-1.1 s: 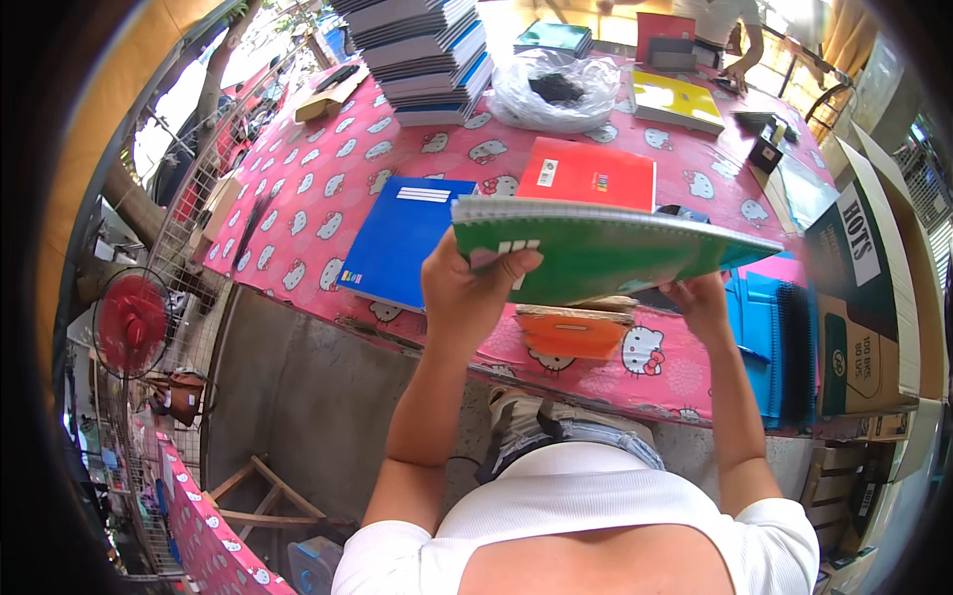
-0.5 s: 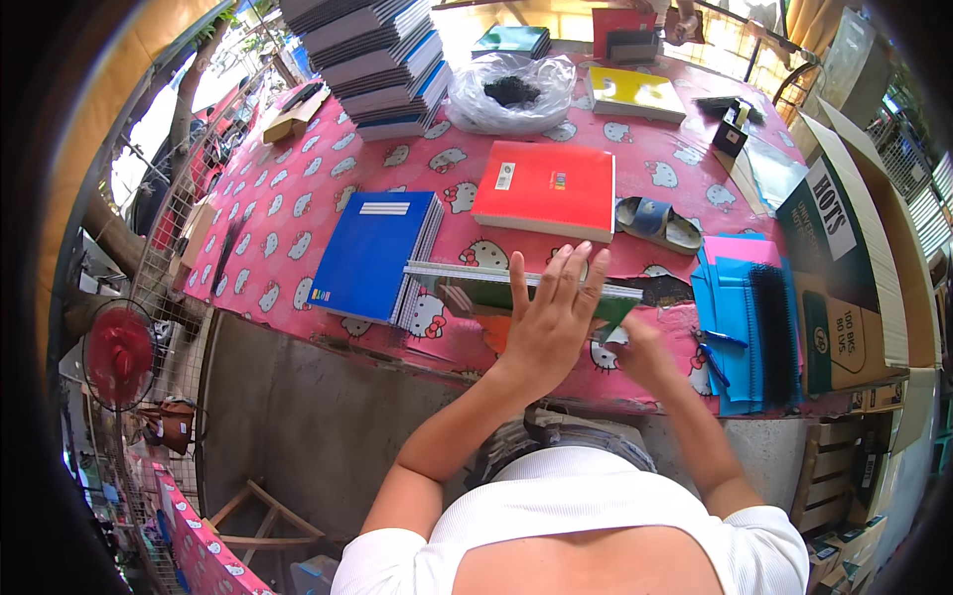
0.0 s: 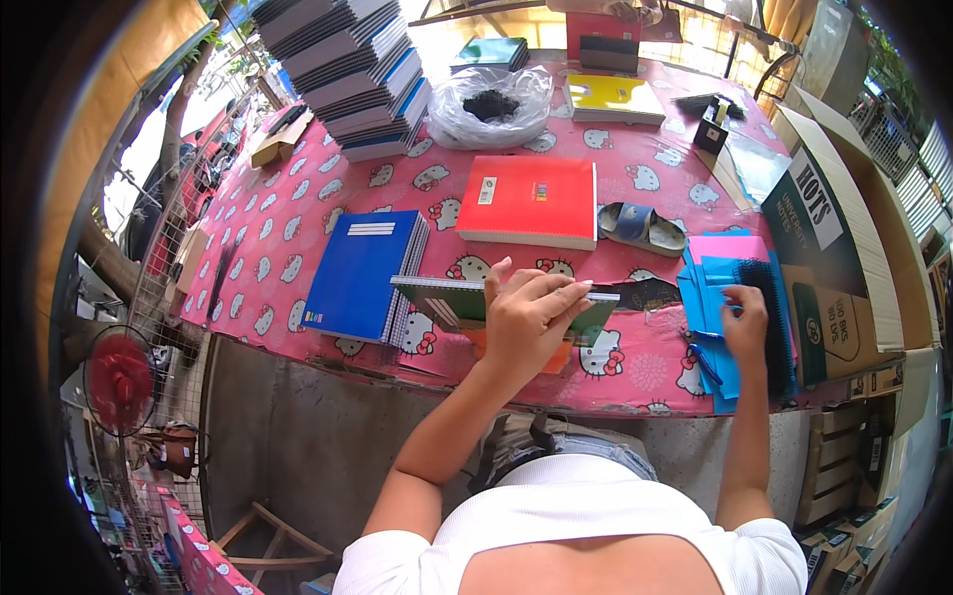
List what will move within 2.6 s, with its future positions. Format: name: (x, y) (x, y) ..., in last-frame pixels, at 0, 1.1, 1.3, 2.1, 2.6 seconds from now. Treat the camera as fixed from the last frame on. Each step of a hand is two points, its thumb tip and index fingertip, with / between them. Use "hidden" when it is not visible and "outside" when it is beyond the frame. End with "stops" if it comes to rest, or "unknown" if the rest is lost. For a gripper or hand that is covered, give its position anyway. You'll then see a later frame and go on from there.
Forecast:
black spiral binding coil: hidden (640, 317) (638, 314) (637, 307) (622, 309)
left hand: (587, 303)/(585, 285) (596, 315)/(578, 301) (583, 322)/(577, 302) (585, 316)/(577, 299) (579, 321)/(572, 302)
right hand: (730, 303)/(727, 285) (626, 318)/(622, 303) (628, 316)/(620, 305) (604, 308)/(613, 296) (599, 318)/(608, 307)

